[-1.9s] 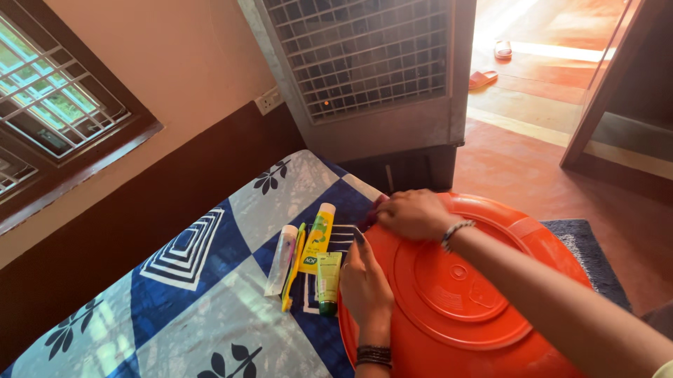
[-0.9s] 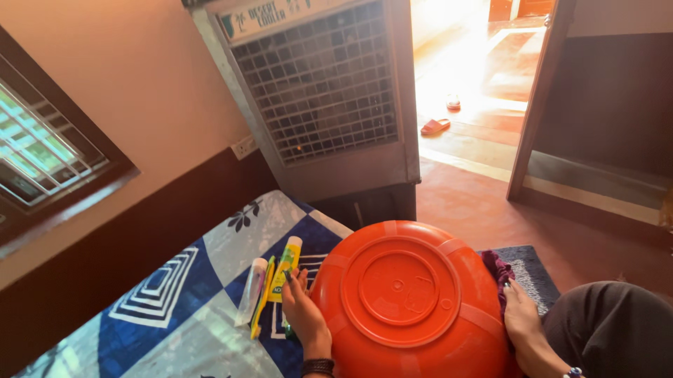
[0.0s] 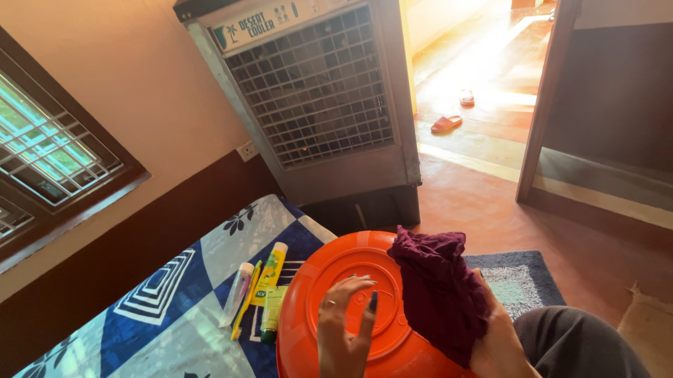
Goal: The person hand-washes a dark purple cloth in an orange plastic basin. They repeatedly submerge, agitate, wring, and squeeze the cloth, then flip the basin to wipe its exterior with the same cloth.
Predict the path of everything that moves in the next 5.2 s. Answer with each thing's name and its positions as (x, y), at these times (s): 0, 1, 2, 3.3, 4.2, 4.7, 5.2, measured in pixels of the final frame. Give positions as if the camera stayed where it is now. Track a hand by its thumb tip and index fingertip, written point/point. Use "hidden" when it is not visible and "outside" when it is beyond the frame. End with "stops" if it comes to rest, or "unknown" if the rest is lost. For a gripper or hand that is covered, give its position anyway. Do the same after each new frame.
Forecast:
orange plastic basin: (368, 305) (365, 322) (368, 318) (376, 320) (359, 309) (363, 309) (388, 316)
dark purple cloth: (439, 289) (379, 287) (305, 293) (359, 307) (327, 251) (386, 228) (459, 262)
left hand: (369, 299)/(366, 281) (411, 337)/(399, 293) (315, 337)/(309, 302) (298, 305)/(289, 301) (275, 306)/(276, 320) (280, 307)/(277, 313) (292, 296)/(285, 303)
right hand: (477, 289)/(460, 268) (412, 325)/(407, 289) (320, 327)/(309, 294) (380, 307)/(353, 283) (289, 287)/(299, 288) (390, 222)/(396, 233) (462, 248)/(456, 256)

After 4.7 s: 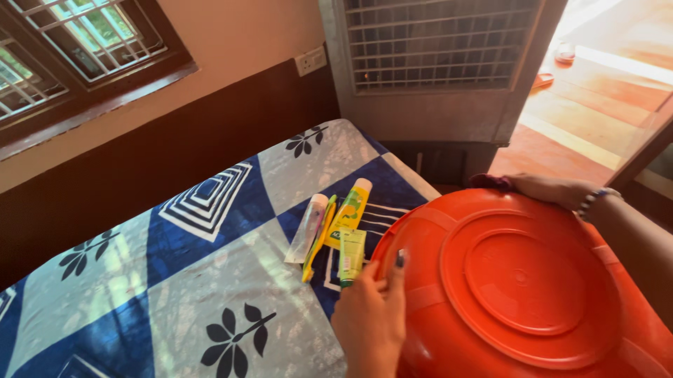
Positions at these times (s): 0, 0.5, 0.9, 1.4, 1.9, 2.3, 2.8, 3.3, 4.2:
orange plastic basin: (517, 286) (489, 286) (468, 279) (499, 265) (558, 208) (503, 272) (525, 279) (545, 283) (533, 285)
dark purple cloth: (490, 183) (585, 242) (558, 239) (610, 208) outside (623, 286) (450, 321) (467, 259) (538, 337)
left hand: (398, 260)/(375, 262) (387, 244)/(365, 248) (362, 249)/(358, 258) (362, 248)/(354, 236) (304, 275)/(309, 208) (328, 249)/(333, 224) (392, 263)/(350, 234) (409, 269)/(387, 244) (415, 301)/(369, 271)
right hand: (503, 177)/(499, 191) (598, 226)/(579, 233) (555, 242)/(542, 246) (620, 202)/(593, 215) outside (621, 254)/(605, 260) (492, 371)/(451, 322) (492, 307)/(481, 269) outside/(543, 372)

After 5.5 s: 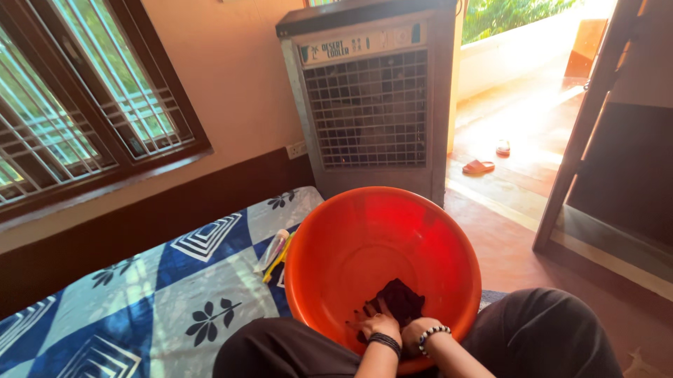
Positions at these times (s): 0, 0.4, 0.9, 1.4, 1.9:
dark purple cloth: (396, 303) (394, 291) (385, 281) (376, 274) (385, 248)
left hand: (395, 331)/(380, 300) (392, 338)/(381, 296) (378, 318)/(369, 290) (361, 288)/(364, 286) (358, 253)/(357, 248)
right hand: (404, 344)/(410, 341) (397, 345)/(391, 311) (382, 334)/(378, 295) (392, 278)/(387, 278) (398, 219)/(399, 225)

